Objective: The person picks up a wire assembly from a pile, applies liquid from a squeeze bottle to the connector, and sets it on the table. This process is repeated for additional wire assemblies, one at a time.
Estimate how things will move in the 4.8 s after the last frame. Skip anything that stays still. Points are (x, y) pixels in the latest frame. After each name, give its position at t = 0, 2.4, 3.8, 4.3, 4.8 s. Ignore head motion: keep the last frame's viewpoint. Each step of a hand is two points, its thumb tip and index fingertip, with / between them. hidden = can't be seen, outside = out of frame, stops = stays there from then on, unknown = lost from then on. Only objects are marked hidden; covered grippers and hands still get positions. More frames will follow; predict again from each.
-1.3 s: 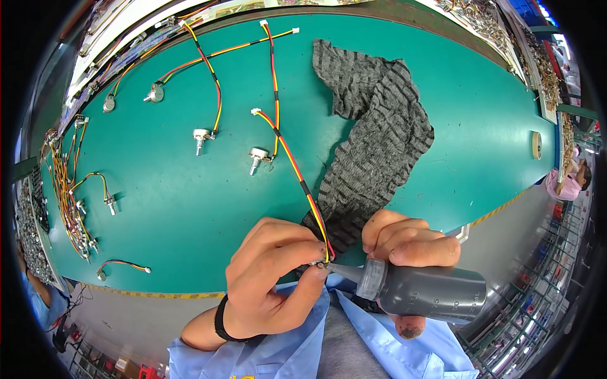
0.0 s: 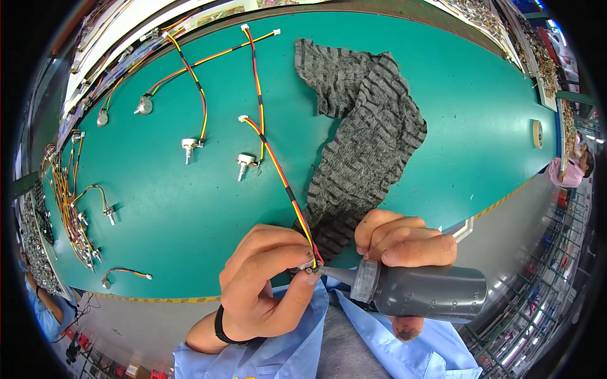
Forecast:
squeeze bottle of dark liquid: (417, 290) (420, 287) (427, 294) (429, 293) (448, 298)
potentiometer wire assembly: hidden (281, 189) (288, 213) (291, 214) (286, 211)
right hand: (387, 352)/(398, 260) (388, 349)/(395, 259) (398, 359)/(402, 263) (399, 360)/(406, 265) (438, 369)/(447, 265)

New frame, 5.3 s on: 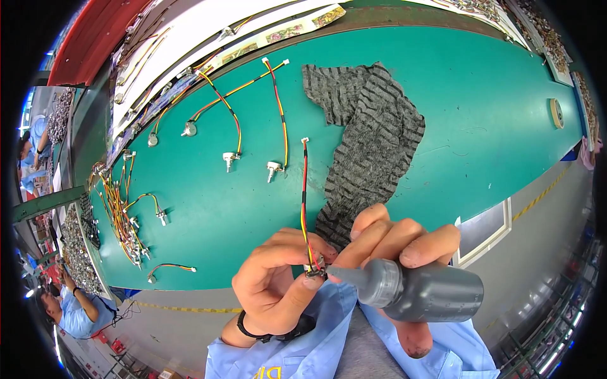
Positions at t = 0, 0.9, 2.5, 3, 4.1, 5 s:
squeeze bottle of dark liquid: (419, 290) (418, 288) (466, 210) (463, 206) (370, 261) (435, 175)
potentiometer wire assembly: (303, 204) (306, 206) (130, 50) (145, 45) (150, 51) (150, 51)
gray striped cloth: (374, 144) (374, 144) (374, 144) (374, 144) (368, 144) (397, 135)
left hand: (318, 274)/(310, 254) (318, 277)/(311, 257) (105, 86)/(108, 72) (121, 76)/(124, 65) (303, 270)/(301, 252) (143, 250)/(136, 246)
right hand: (410, 363)/(415, 257) (406, 360)/(409, 255) (484, 223)/(436, 166) (483, 218)/(438, 165) (330, 279)/(347, 220) (402, 179)/(421, 129)

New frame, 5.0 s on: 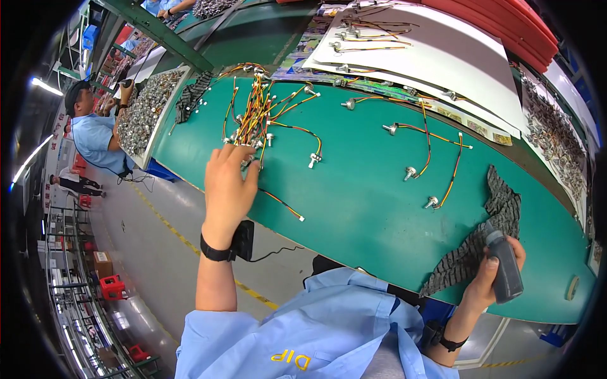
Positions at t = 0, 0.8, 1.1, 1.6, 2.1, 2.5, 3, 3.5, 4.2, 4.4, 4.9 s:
squeeze bottle of dark liquid: (504, 265) (502, 280) (501, 279) (499, 279) (503, 284) (488, 293) (483, 291) (493, 284) (492, 283) (493, 284) (489, 276)
potentiometer wire assembly: (303, 130) (339, 129) (358, 144) (369, 164) (394, 184) (416, 213) (417, 214) (386, 134) (401, 133) stops
potentiometer wire assembly: hidden hidden hidden hidden hidden hidden hidden hidden (262, 143) (265, 144) (353, 141)
left hand: (259, 164)/(256, 156) (336, 178)/(339, 161) (362, 195)/(365, 180) (376, 209)/(378, 196) (406, 235)/(411, 219) (426, 253)/(434, 240) (425, 254)/(436, 241) (380, 179)/(394, 165) (254, 178)/(249, 168) (258, 174)/(253, 164) (353, 207)/(356, 192)
right hand: (492, 256)/(509, 238) (491, 272)/(508, 251) (489, 273)/(504, 250) (488, 274)/(504, 252) (493, 295)/(502, 255) (450, 333)/(488, 263) (442, 328)/(481, 261) (489, 309)/(490, 256) (497, 294)/(491, 256) (496, 293)/(492, 255) (491, 289)/(488, 249)

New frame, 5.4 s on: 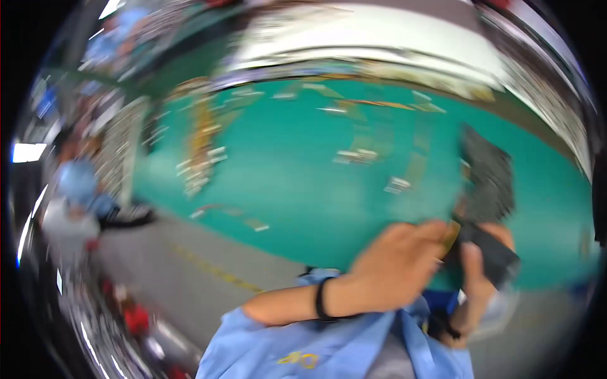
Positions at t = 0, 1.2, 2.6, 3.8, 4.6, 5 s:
squeeze bottle of dark liquid: (487, 256) (487, 292) (473, 286) stops
potentiometer wire assembly: (459, 213) (432, 189) (424, 187) (421, 187) stops
left hand: (433, 265)/(441, 251) (412, 251)/(419, 233) (412, 256)/(419, 237) stops
right hand: (469, 244)/(482, 228) (453, 326)/(482, 255) (432, 326)/(465, 255) (430, 329)/(464, 255) unknown

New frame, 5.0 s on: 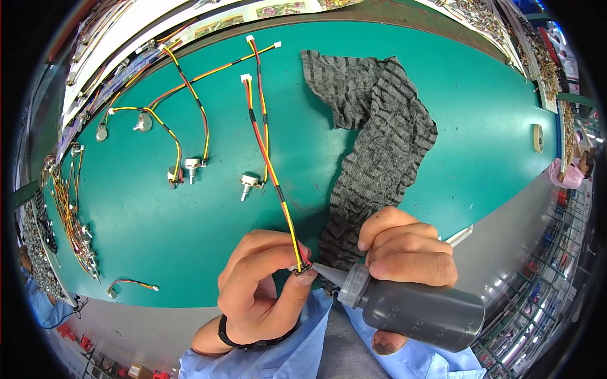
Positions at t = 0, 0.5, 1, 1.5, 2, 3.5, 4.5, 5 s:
squeeze bottle of dark liquid: (413, 311) (428, 294) (415, 305) (423, 299) (410, 302) (411, 296) (451, 267) (459, 248)
potentiometer wire assembly: (274, 176) (281, 181) (276, 180) (276, 180) (275, 179) (277, 179) hidden outside
right hand: (367, 371)/(383, 272) (383, 358)/(407, 254) (370, 369)/(383, 270) (379, 369)/(411, 258) (370, 373)/(405, 259) (365, 362)/(399, 245) (464, 307)/(419, 206) (479, 272)/(423, 197)

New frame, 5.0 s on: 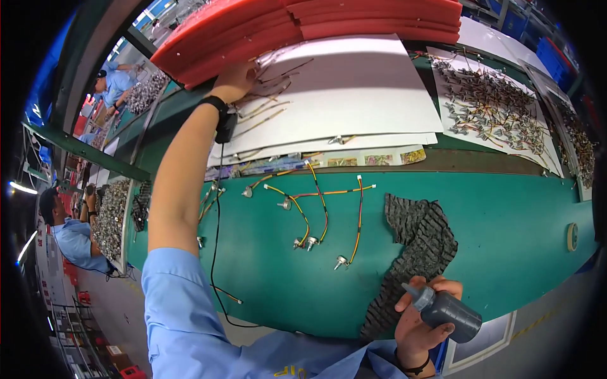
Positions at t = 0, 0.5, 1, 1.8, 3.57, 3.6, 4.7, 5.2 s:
squeeze bottle of dark liquid: (448, 314) (450, 297) (439, 262) (458, 269) (390, 331) (391, 329) (401, 346) (400, 345)
potentiometer wire assembly: (220, 291) (220, 291) (220, 291) (234, 276) (345, 260) (345, 260) (345, 273) (345, 272)
left hand: (251, 76)/(254, 69) (342, 297)/(353, 281) (380, 291)/(387, 271) (199, 292)/(192, 283) (342, 313)/(347, 301) (342, 313)/(347, 302) (354, 317)/(355, 304) (353, 317)/(354, 305)
right hand: (455, 327)/(434, 283) (422, 302)/(445, 271) (412, 264)/(420, 257) (444, 260)/(447, 247) (350, 365)/(368, 300) (361, 364)/(373, 299) outside/(391, 321) outside/(390, 321)

